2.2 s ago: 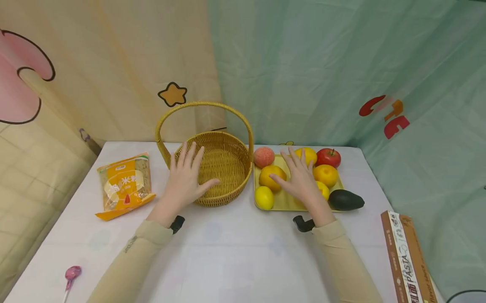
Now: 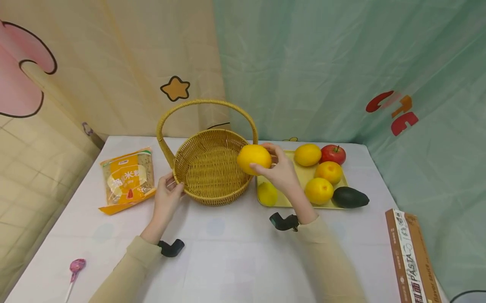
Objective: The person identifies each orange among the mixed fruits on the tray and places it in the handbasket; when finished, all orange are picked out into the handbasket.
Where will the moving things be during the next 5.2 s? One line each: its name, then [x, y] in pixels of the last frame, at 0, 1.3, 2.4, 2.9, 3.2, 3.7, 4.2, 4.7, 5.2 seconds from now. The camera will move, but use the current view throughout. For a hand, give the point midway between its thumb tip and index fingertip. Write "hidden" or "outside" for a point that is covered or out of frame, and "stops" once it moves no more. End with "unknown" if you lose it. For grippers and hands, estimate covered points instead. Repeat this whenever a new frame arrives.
orange: [254, 159] [194, 172] stops
orange: [319, 191] [319, 191] [319, 191] [319, 191] [319, 191] [318, 190] [317, 189] [306, 178] [261, 161]
right hand: [256, 154] [192, 167] [284, 171] [326, 180] [328, 184] [322, 186] [320, 188] [308, 177] [260, 158]

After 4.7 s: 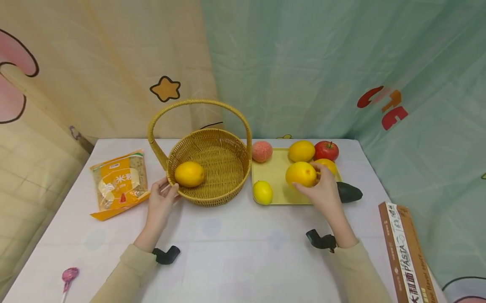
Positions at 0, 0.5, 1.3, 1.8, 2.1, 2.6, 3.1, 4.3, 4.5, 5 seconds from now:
orange: [301, 175] [256, 160] [213, 153] [209, 155] [211, 156] stops
right hand: [303, 174] [255, 157] [211, 150] [206, 153] [207, 154] [214, 152] [245, 160] [335, 160] [331, 163] [324, 167]

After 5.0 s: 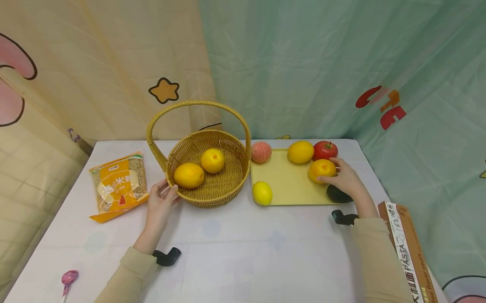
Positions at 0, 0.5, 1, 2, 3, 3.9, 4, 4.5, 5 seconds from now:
orange: [322, 171] [323, 171] [319, 163] [242, 167] [222, 176] [224, 165] stops
right hand: [323, 168] [325, 169] [322, 160] [242, 165] [218, 175] [220, 163] [221, 162] [222, 164] [259, 159]

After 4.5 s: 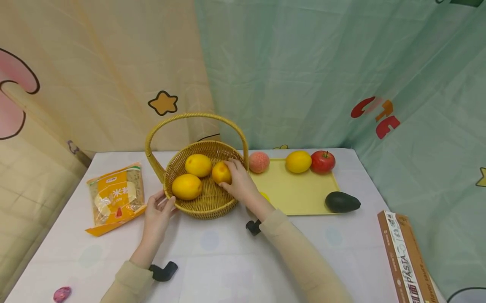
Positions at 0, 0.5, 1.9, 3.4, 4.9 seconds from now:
orange: [298, 162] [298, 162] [294, 165] [252, 173] [218, 190]
right hand: [220, 173] [256, 168] [295, 161] [252, 170] [214, 189]

